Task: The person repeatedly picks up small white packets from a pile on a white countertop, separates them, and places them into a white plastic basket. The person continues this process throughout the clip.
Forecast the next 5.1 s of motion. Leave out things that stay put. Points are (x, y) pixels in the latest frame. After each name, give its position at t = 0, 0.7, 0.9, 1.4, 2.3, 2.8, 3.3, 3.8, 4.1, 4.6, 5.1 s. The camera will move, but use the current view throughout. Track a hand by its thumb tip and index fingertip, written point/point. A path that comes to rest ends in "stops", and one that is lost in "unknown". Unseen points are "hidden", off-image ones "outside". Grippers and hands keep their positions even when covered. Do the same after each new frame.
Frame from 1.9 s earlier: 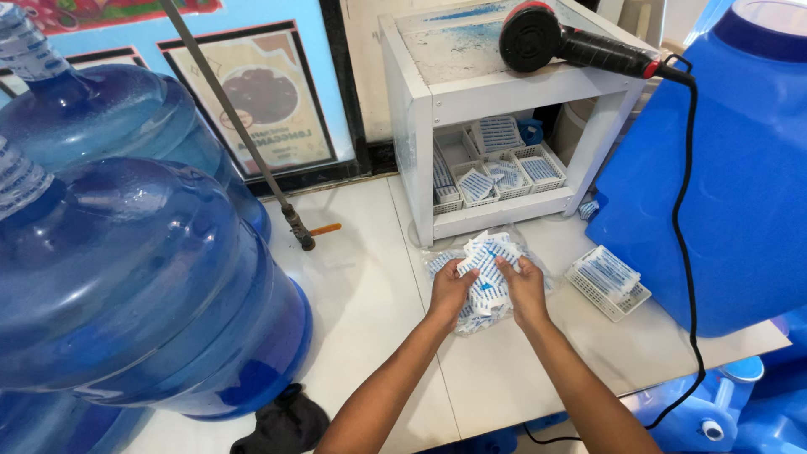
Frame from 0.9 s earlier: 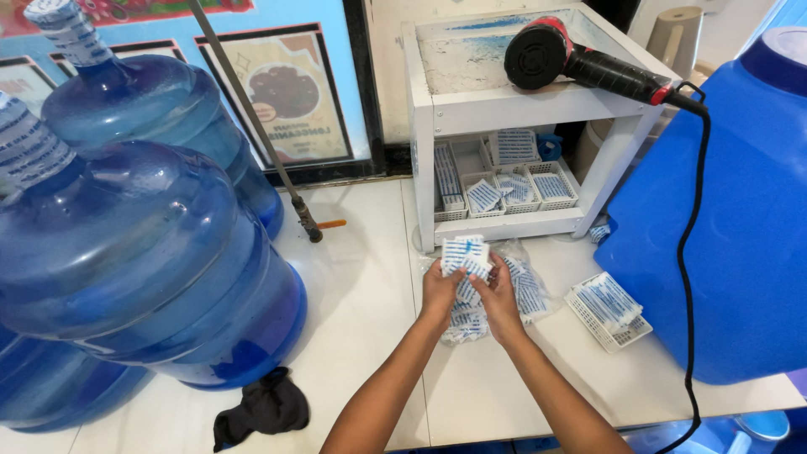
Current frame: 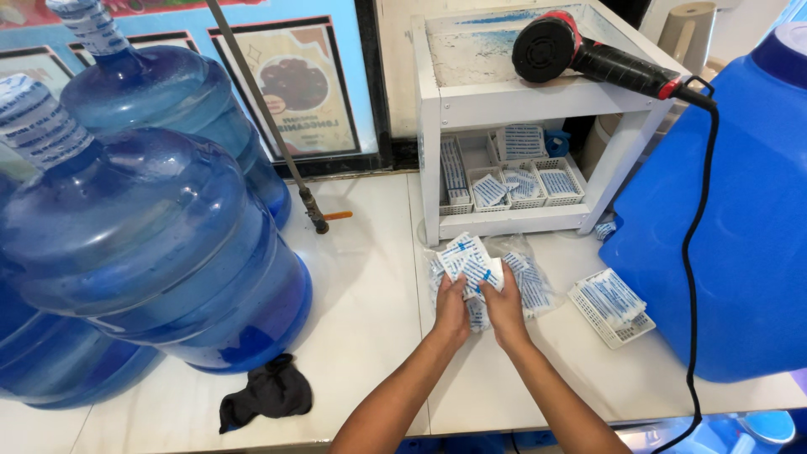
bunch of white packets with blue print: (470, 264) (471, 291) (476, 296) (481, 300) (541, 304) (642, 293) (609, 295) (608, 305) (611, 301) (610, 298) (613, 294)
left hand: (463, 275)/(464, 257) (461, 296)/(459, 270) (466, 301)/(477, 283) (465, 307)/(482, 283) (525, 294)/(539, 288) (627, 298)/(645, 287) (614, 271)/(639, 263) (619, 274)/(637, 279) (609, 280)/(623, 280) (602, 269)/(609, 272) (566, 226)/(582, 217)
right hand: (481, 280)/(498, 259) (482, 308)/(480, 278) (487, 309)/(482, 277) (489, 313)/(494, 282) (562, 313)/(557, 299) (679, 320)/(683, 295) (646, 303)/(642, 278) (651, 310)/(643, 290) (655, 318)/(652, 289) (659, 323)/(660, 296) (599, 286)/(583, 268)

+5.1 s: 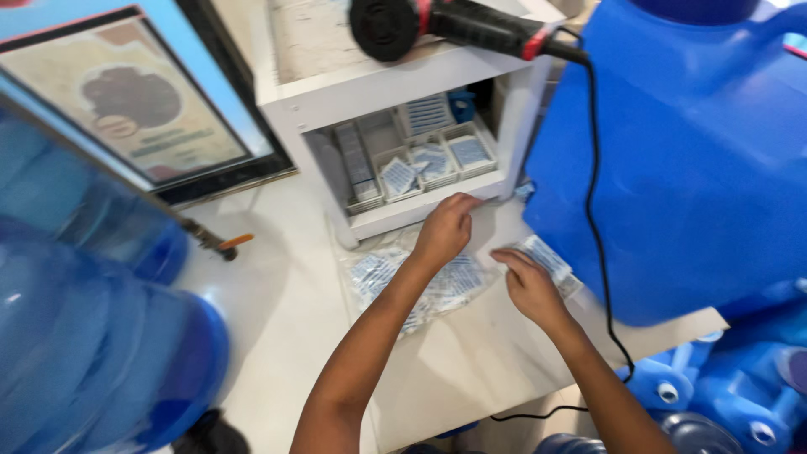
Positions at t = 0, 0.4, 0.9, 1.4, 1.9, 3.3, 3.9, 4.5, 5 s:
bunch of white packets with blue print: hidden hidden (435, 265) (411, 225) (394, 253) (383, 258) (390, 263) (386, 256) (419, 257)
left hand: (466, 217)/(480, 203) (377, 294)/(385, 278) (401, 333)/(393, 307) (381, 288)/(369, 275) (366, 268)/(374, 265) (363, 277)/(349, 257) (369, 280)/(354, 248) (356, 271)/(350, 252) (395, 248)/(393, 245)
right hand: (512, 273)/(494, 255) (424, 262)/(413, 259) (437, 288)/(425, 281) (398, 231)/(397, 219) (383, 273)/(394, 254) (380, 281)/(386, 251) (390, 268)/(386, 257) (397, 283)/(398, 246) (423, 284)/(411, 259)

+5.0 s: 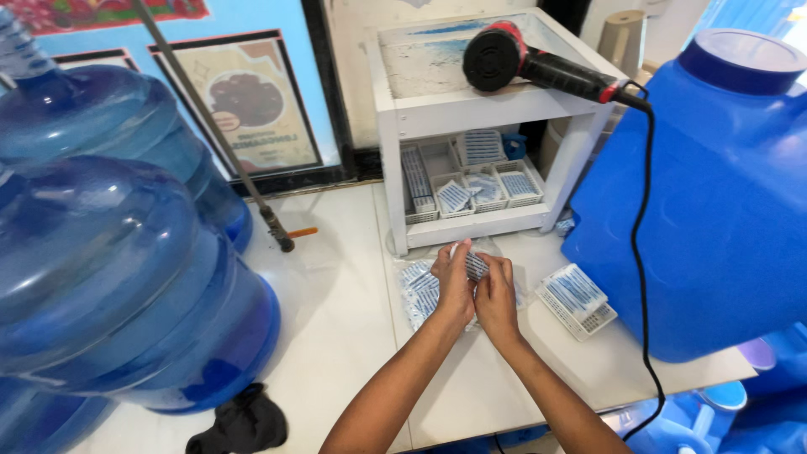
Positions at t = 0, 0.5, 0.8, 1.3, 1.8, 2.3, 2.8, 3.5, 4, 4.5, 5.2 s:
bunch of white packets with blue print: (473, 264) (569, 276) (599, 280) (576, 284) (576, 291) stops
bunch of white packets with blue print: hidden hidden hidden hidden hidden hidden (484, 273) (481, 261) (443, 266) (437, 296) (445, 304)
left hand: (462, 247)/(458, 246) (548, 245)/(555, 246) (587, 253)/(591, 258) (573, 266)/(582, 258) (545, 244)/(553, 238) (485, 275)/(476, 256) (493, 289)/(487, 271) (467, 250)/(471, 241) (426, 269)/(426, 256) (423, 307)/(421, 286) (425, 314)/(428, 291)
right hand: (487, 278)/(480, 254) (602, 287)/(599, 270) (631, 293)/(634, 275) (600, 283)/(595, 271) (598, 284)/(596, 266) (511, 302)/(506, 299) (515, 310)/(506, 301) (514, 305)/(514, 296) (473, 265)/(469, 261) (452, 317)/(450, 282) (463, 303)/(464, 299)

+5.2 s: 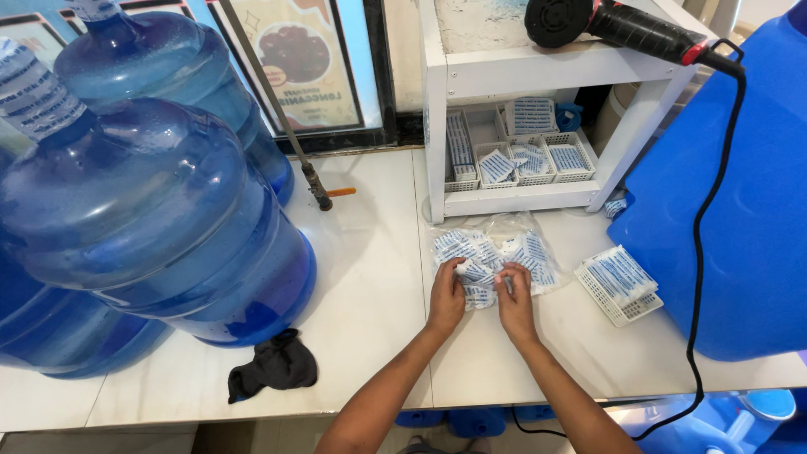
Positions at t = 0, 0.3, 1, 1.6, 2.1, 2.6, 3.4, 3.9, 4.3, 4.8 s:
bunch of white packets with blue print: (478, 274) (476, 274) (474, 274) (479, 268) (474, 270) (476, 271) (622, 263) (640, 255) (624, 273) (621, 274)
left hand: (456, 281)/(463, 259) (460, 280)/(460, 258) (463, 263)/(458, 257) (470, 256)/(471, 255) (471, 267)/(464, 256) (470, 275)/(475, 257) (597, 241)/(614, 235) (637, 232)/(647, 230) (622, 241)/(645, 245) (624, 251)/(642, 251)
right hand: (497, 275)/(499, 271) (491, 294)/(496, 262) (486, 288)/(484, 268) (493, 284)/(490, 264) (488, 286)/(482, 263) (491, 284)/(486, 266) (641, 282)/(665, 271) (632, 277)/(649, 273) (650, 286)/(662, 279) (649, 284)/(651, 261)

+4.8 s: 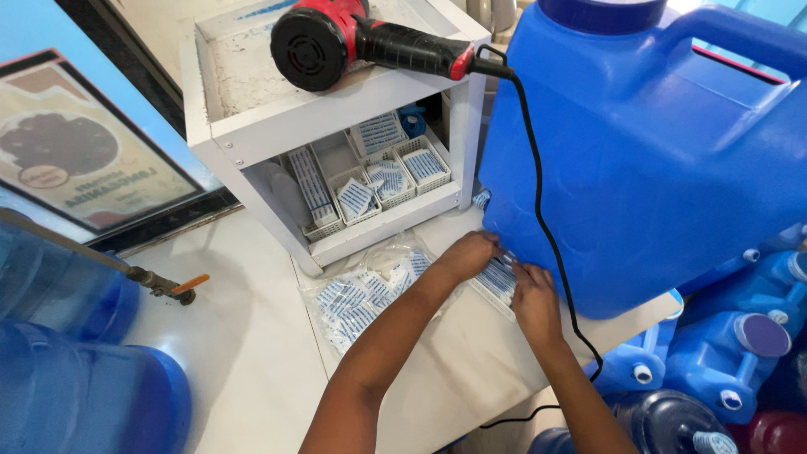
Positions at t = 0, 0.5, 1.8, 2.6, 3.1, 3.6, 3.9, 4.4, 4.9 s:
bunch of white packets with blue print: hidden hidden (348, 304) (342, 325) (345, 330) (361, 333) (364, 338) (368, 332) (356, 332)
left hand: (491, 255)/(507, 250) (393, 263)/(398, 261) (341, 306)/(340, 288) (332, 328)/(319, 308) (348, 342)/(317, 320) (354, 354)/(337, 321) (351, 359)/(351, 324) (352, 346)/(344, 314) (341, 345)/(340, 323)
right hand: (520, 285)/(514, 262) (462, 292)/(452, 276) (363, 292)/(356, 279) (371, 312)/(365, 303) (363, 341)/(355, 321) (383, 345)/(367, 321) (383, 343)/(368, 328) (387, 335)/(379, 318) (372, 342)/(371, 335)

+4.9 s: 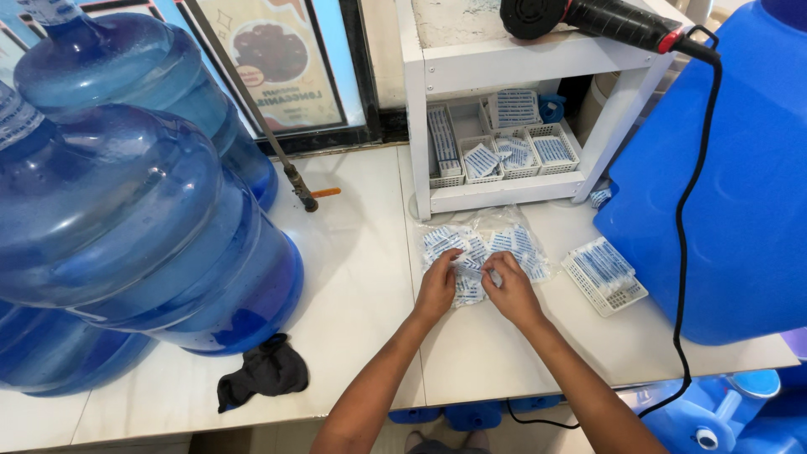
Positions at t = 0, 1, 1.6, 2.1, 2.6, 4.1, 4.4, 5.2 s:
bunch of white packets with blue print: (470, 262) (464, 260) (459, 246) (449, 240) (465, 253) (475, 267) (475, 269) (654, 251)
single white packet with blue print: hidden (473, 255) (512, 178) (480, 155) stops
left hand: (453, 270)/(459, 251) (453, 268)/(459, 250) (452, 264)/(455, 250) (447, 257)/(448, 244) (448, 262)/(449, 236) (457, 278)/(468, 248) (454, 287)/(468, 249) (624, 244)/(635, 232)
right hand: (484, 274)/(484, 269) (478, 271)/(471, 262) (517, 167)/(524, 159) (485, 144)/(483, 133) (481, 274)/(478, 245) (489, 289)/(481, 258) (485, 285)/(481, 259) (672, 286)/(680, 256)

